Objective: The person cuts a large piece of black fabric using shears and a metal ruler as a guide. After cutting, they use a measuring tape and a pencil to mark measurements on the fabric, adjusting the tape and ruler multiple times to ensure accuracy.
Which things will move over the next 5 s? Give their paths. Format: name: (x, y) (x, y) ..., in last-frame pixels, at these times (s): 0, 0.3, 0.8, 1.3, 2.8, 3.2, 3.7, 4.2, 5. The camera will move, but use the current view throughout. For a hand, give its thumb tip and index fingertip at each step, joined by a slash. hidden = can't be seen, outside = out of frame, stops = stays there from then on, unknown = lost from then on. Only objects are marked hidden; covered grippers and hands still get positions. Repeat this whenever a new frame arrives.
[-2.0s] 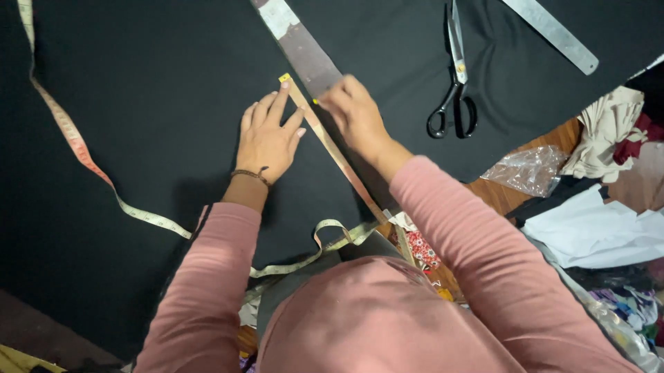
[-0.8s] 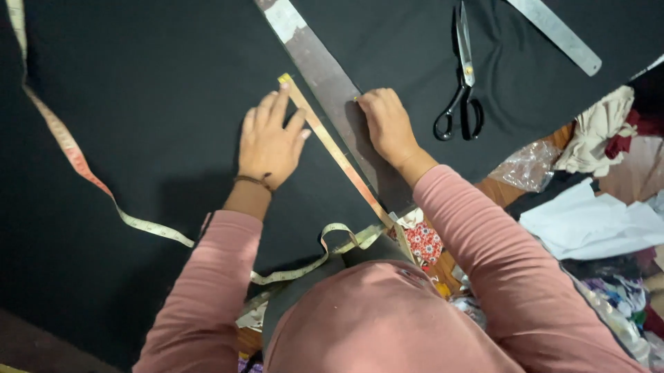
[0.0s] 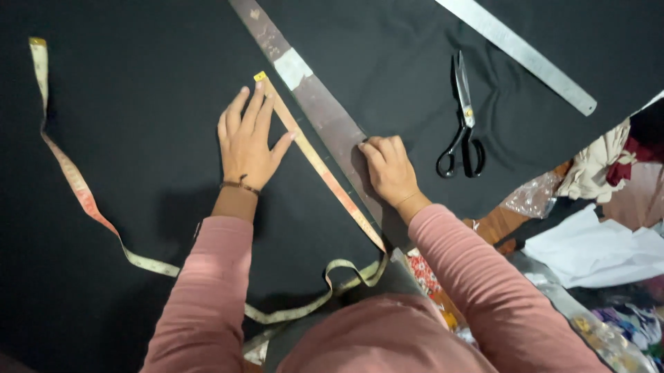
measuring tape: (338, 192) (343, 192) (345, 194) (345, 194) (332, 187) (327, 182) (312, 158) (311, 154) (308, 153)
yellow marking pencil: hidden hidden hidden hidden (265, 74) (299, 64) (300, 61) (299, 60) (224, 18)
left hand: (294, 133)/(273, 97) (303, 138)/(280, 101) (304, 136)/(282, 102) (304, 135)/(281, 100) (298, 132)/(273, 100) (287, 130)/(264, 91) (268, 88)/(241, 53) (268, 87)/(242, 51) (265, 87)/(236, 49)
right hand: (369, 153)/(361, 145) (368, 152)/(361, 145) (369, 153)/(362, 146) (368, 154)/(361, 146) (268, 73)/(265, 70) (311, 65)/(304, 62) (313, 66)/(304, 59) (312, 67)/(304, 59) (227, 10)/(228, 16)

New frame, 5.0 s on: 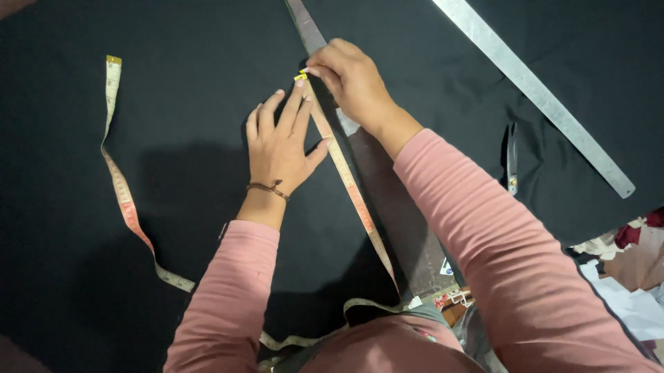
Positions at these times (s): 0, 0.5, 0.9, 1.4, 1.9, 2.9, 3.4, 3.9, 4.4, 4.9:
measuring tape: (360, 207) (358, 205) (349, 186) (346, 180) (342, 168) (344, 168) (343, 167) (342, 168) (339, 167) (327, 139)
yellow marking pencil: (306, 70) (305, 72) (342, 68) (344, 67) (345, 67) (347, 67) (348, 49) (285, 6) (283, 9) (336, 5)
left hand: (328, 136)/(309, 99) (328, 137)/(308, 98) (311, 116)/(292, 72) (306, 95)/(282, 50) (302, 91)/(280, 44) (306, 89)/(285, 44) (304, 89)/(283, 43) (304, 90)/(282, 44) (303, 92)/(282, 46) (283, 63)/(260, 4)
right hand: (311, 64)/(310, 69) (310, 66)/(310, 66) (348, 69)/(345, 66) (352, 71)/(350, 67) (353, 73)/(350, 66) (354, 73)/(350, 66) (356, 48)/(356, 48) (285, 2)/(286, 5) (291, 3)/(289, 6) (343, 7)/(339, 7)

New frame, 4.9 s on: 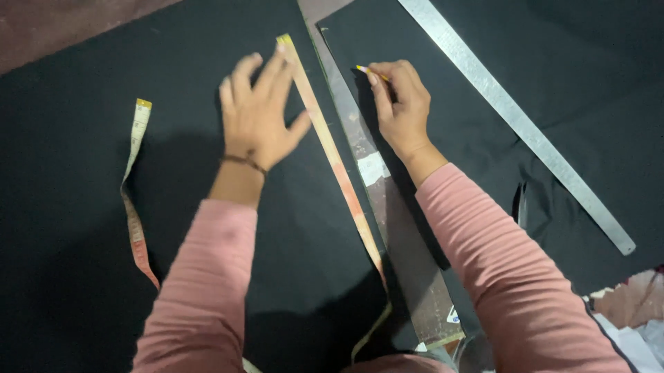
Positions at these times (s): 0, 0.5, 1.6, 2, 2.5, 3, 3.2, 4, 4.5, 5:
measuring tape: (347, 190) (340, 178) stops
yellow marking pencil: (368, 72) (365, 70) (366, 73) (364, 72) (365, 73) (362, 74) (364, 75) (367, 75) (367, 76) (375, 52)
left hand: (309, 115)/(293, 62) (306, 91)/(289, 41) (301, 85)/(285, 39) stops
right hand: (375, 74)/(371, 73) (374, 74)/(369, 74) (373, 77)/(368, 74) (368, 75)/(365, 71) (367, 76)/(365, 73) (369, 78)/(366, 77) (370, 78)/(367, 77) (372, 78)/(368, 77) (372, 78)/(367, 77) (375, 54)/(374, 48)

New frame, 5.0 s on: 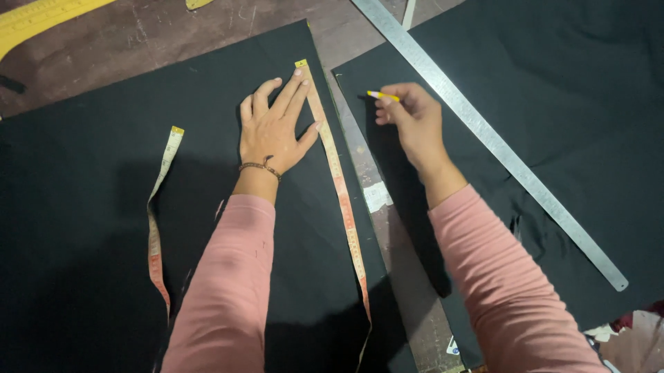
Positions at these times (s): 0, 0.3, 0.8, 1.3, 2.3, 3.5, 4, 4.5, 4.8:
measuring tape: (344, 205) (346, 205) (345, 207) (346, 208) (344, 206) (345, 208) (349, 245) (332, 360) outside
yellow marking pencil: (384, 96) (341, 60) (348, 78) (321, 52) (326, 49) (311, 56) (446, 284) (436, 364) (420, 354)
left hand: (317, 122)/(307, 83) (318, 122)/(308, 82) (316, 124)/(307, 82) (316, 124)/(308, 82) (317, 124)/(307, 82) (318, 125)/(306, 84) (298, 144)/(303, 135) unknown
right hand: (384, 98)/(383, 93) (341, 61)/(337, 61) (344, 78)/(350, 79) (322, 51)/(319, 54) (322, 49)/(323, 51) (319, 51)/(317, 50) (457, 304)/(441, 293) (427, 372)/(421, 363) (422, 365)/(405, 351)

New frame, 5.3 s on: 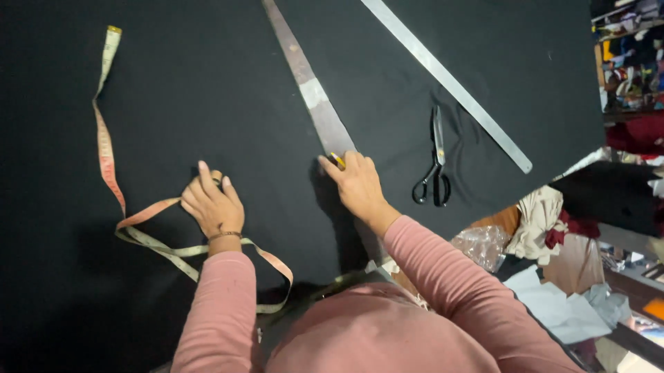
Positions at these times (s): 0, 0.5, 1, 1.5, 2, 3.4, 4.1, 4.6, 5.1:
measuring tape: (272, 260) (265, 248) (265, 248) (265, 252) (264, 252) (260, 253) (266, 264) (210, 324) (77, 372)
yellow marking pencil: (338, 161) (306, 77) hidden hidden hidden hidden hidden (174, 260) outside
left hand: (224, 179)/(200, 164) (226, 178)/(206, 161) (226, 177)/(207, 161) (225, 178)/(207, 160) (225, 178)/(207, 160) (223, 178)/(209, 160) (217, 180)/(199, 163) (178, 311)/(124, 282) outside
right hand: (339, 173)/(324, 164) (304, 94)/(292, 84) (292, 53)/(281, 48) (288, 46)/(283, 50) (285, 44)/(282, 46) outside/(264, 0) (294, 76)/(288, 75) (184, 273)/(185, 268) outside/(62, 370)

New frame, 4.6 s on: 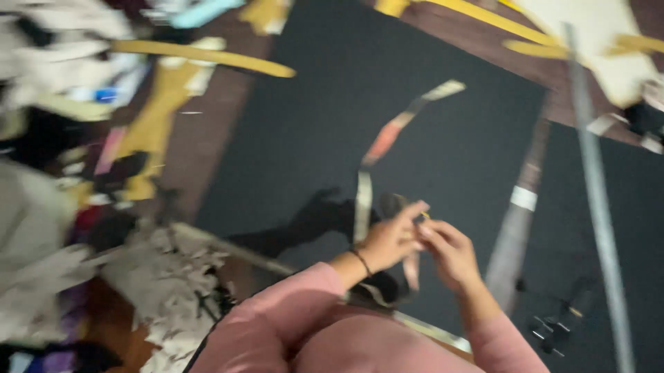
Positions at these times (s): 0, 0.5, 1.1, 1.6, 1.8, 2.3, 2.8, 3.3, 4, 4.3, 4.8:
measuring tape: (411, 269) (334, 214) (357, 243) (372, 248) (350, 234) (307, 209) (309, 213) (316, 216) (373, 262) (393, 272) (390, 258)
yellow marking pencil: (425, 217) (309, 208) (266, 224) (320, 221) (299, 216) (259, 190) (256, 195) (236, 201) (471, 225) (496, 238) (399, 224)
large black fabric panel: (368, 166) (368, 166) (368, 166) (368, 166) (368, 166) (368, 166) (368, 166) (368, 166) (372, 162) (396, 164) (401, 184)
beige garment with black trim: (57, 57) (57, 57) (57, 57) (57, 57) outside outside outside outside hidden hidden hidden
left hand: (419, 243)/(424, 201) (221, 215)/(221, 205) (232, 212)/(241, 213) (29, 78)/outside (25, 20)/outside (115, 16)/outside outside (156, 100)/(146, 84) (245, 204)/(250, 186) (272, 207)/(269, 189) (271, 208)/(275, 194)
right hand: (423, 228)/(420, 226) (300, 207)/(306, 203) (254, 224)/(260, 215) (310, 221)/(317, 216) (290, 216)/(294, 217) (250, 190)/(259, 190) (249, 196)/(255, 195) (225, 198)/(233, 193) (454, 232)/(461, 224) (479, 246)/(491, 237) (395, 238)/(395, 231)

